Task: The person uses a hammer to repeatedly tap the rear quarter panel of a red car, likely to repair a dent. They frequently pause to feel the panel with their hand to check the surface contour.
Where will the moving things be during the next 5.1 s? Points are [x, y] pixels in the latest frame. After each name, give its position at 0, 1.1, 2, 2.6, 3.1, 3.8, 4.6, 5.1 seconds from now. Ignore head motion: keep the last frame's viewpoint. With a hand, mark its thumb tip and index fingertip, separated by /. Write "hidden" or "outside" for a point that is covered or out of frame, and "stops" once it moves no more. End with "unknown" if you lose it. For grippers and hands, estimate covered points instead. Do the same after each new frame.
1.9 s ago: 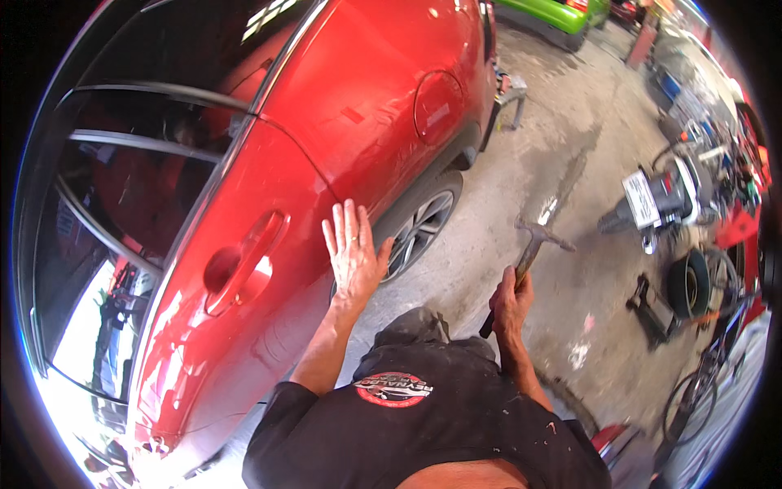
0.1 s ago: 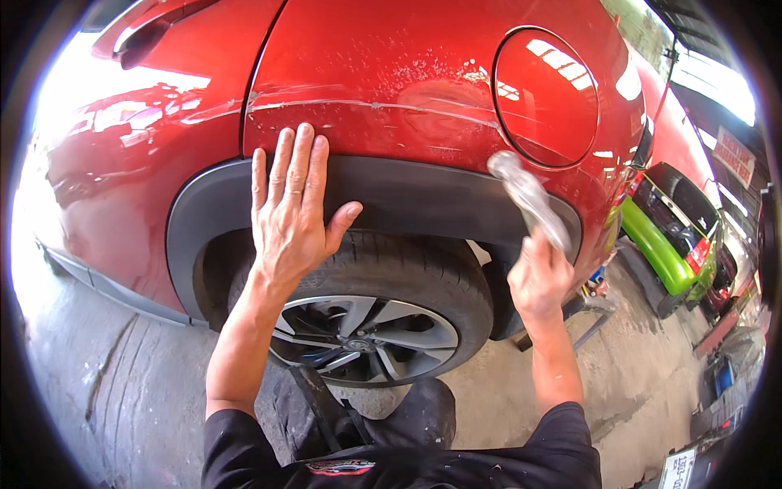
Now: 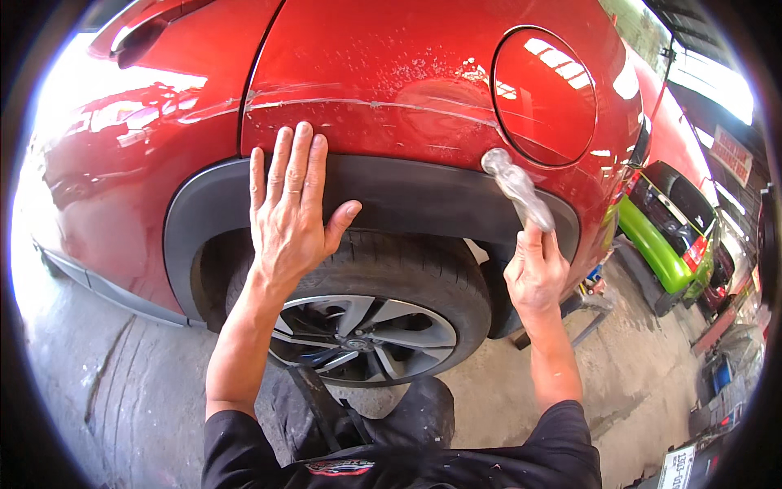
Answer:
metal body hammer with yellowish handle: [523, 202] [536, 176] [495, 222] [513, 187] [495, 173] [495, 194] [505, 222] [536, 226]
left hand: [355, 200]/[321, 138] [351, 212]/[308, 150] [378, 355]/[372, 330] [374, 417]/[365, 409] stops
right hand: [527, 240]/[534, 209] [529, 221]/[543, 184] [479, 254]/[498, 218] [487, 203]/[479, 175] [477, 207]/[469, 172] [494, 226]/[480, 200] [479, 237]/[480, 217] [528, 254]/[551, 234]

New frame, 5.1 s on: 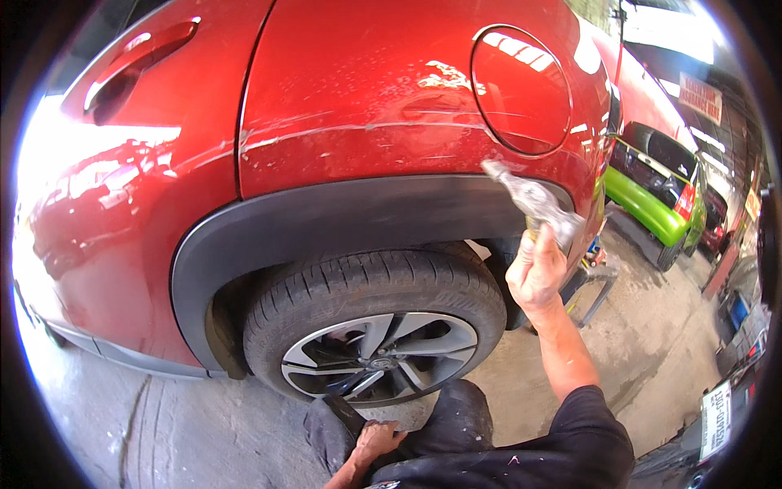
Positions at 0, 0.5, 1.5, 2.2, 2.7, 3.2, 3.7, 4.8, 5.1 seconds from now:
metal body hammer with yellowish handle: [535, 214] [528, 213] [432, 189] [392, 207] [452, 139] [456, 139] [464, 148] [471, 135] [539, 122]
right hand: [532, 241]/[551, 219] [526, 247]/[529, 228] [452, 221]/[431, 195] [411, 234]/[363, 209] [460, 191]/[452, 139] [477, 183]/[474, 136] [483, 189]/[483, 151] [479, 181]/[482, 135] [546, 163]/[564, 120]

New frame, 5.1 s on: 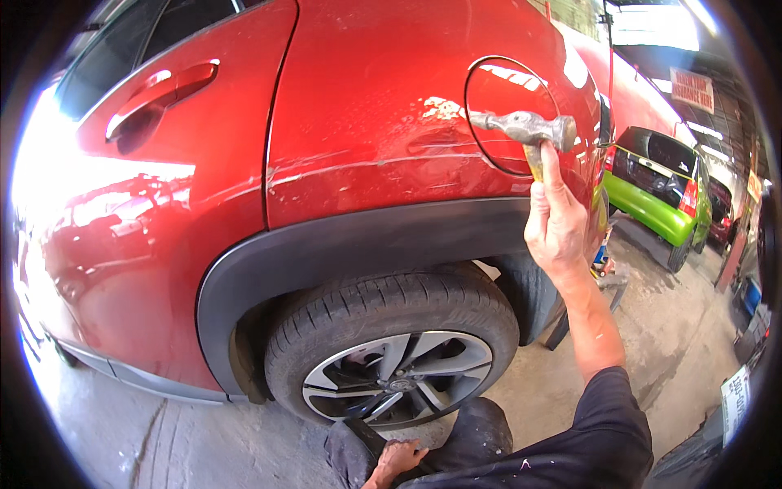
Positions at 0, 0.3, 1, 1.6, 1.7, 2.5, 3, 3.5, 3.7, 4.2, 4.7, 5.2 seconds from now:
metal body hammer with yellowish handle: [532, 144] [535, 140] [525, 146] [526, 138] [556, 135] [543, 139] [538, 140] [534, 147] [546, 143] [543, 144] [569, 134] [559, 138]
right hand: [541, 181]/[552, 140] [540, 182]/[555, 138] [534, 178]/[547, 132] [529, 180]/[541, 135] [540, 175]/[560, 132] [540, 175]/[557, 130] [529, 181]/[540, 135] [534, 182]/[550, 137] [530, 182]/[545, 139] [525, 181]/[540, 135] [542, 173]/[560, 129] [542, 178]/[558, 131]

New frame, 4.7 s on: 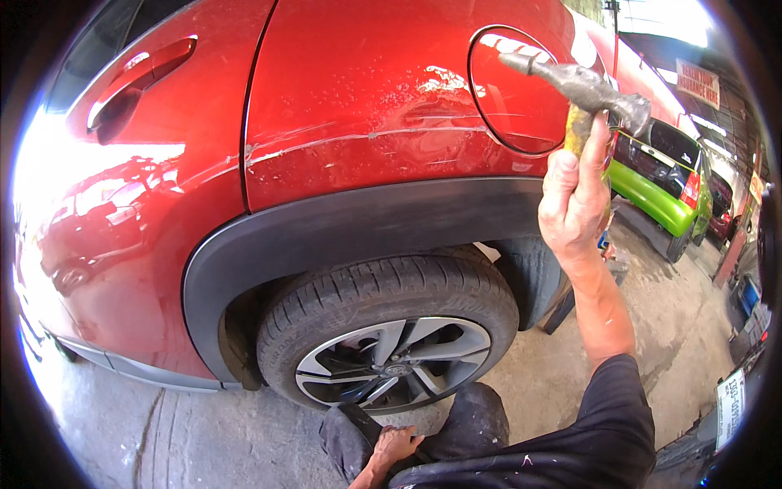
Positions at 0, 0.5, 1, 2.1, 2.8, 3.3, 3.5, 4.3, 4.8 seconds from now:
metal body hammer with yellowish handle: [580, 112] [569, 116] [555, 121] [555, 128] [544, 110] [506, 109] [477, 106] [467, 111] [456, 98]
right hand: [549, 153]/[570, 107] [549, 158]/[568, 108] [544, 164]/[562, 117] [540, 168]/[564, 122] [532, 155]/[552, 102] [511, 163]/[523, 108] [503, 166]/[500, 107] [499, 171]/[489, 116] [498, 164]/[477, 111]

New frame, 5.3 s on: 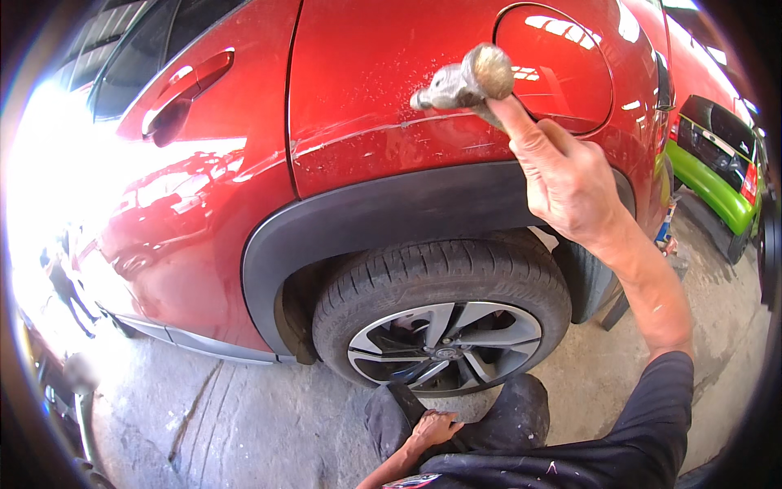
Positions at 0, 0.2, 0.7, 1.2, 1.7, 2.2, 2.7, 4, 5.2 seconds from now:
metal body hammer with yellowish handle: [477, 95] [475, 98] [498, 86] [636, 127] [568, 318] [524, 346] [523, 338] [474, 352] [468, 423]
left hand: [463, 425]/[456, 417] [462, 426]/[456, 417] [463, 425]/[455, 419] [453, 370]/[457, 359] [454, 54]/[399, 6] [529, 219]/[488, 154] [311, 122]/[257, 103] [420, 73]/[338, 23] [438, 60]/[355, 18]
right hand: [528, 150]/[499, 98] [529, 152]/[497, 97] [539, 138]/[515, 84] [616, 179]/[651, 137] [547, 338]/[579, 312] [518, 366]/[532, 333] [520, 359]/[528, 330] [473, 377]/[482, 342] [460, 392]/[445, 373]

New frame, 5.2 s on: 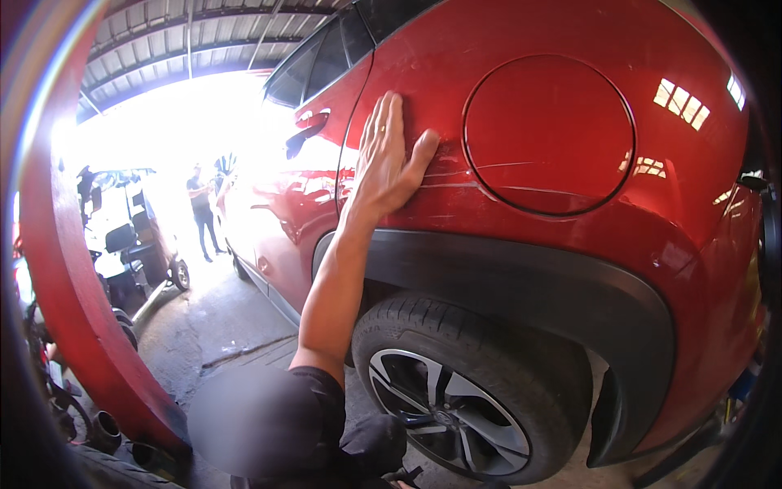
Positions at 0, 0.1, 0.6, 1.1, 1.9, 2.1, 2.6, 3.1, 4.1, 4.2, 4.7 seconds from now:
metal body hammer with yellowish handle: [403, 477] [406, 477] [407, 481] [402, 476] [404, 476] [405, 479] [405, 477] [521, 398] [482, 138] [482, 121] [495, 130]
left hand: [437, 136]/[391, 99] [437, 158]/[387, 113] [460, 196]/[399, 133] [505, 172]/[434, 105] [497, 219]/[439, 130] [493, 95]/[446, 52] [507, 223]/[441, 127] [506, 272]/[455, 170] unknown
right hand: [418, 448]/[424, 427] [419, 451]/[425, 429] [439, 472]/[447, 444] [412, 451]/[419, 430] [405, 461]/[413, 443] [403, 465]/[409, 447] [404, 487]/[402, 474] [500, 436]/[529, 390] [537, 180]/[461, 134] [528, 176]/[450, 128] [536, 188]/[485, 136]

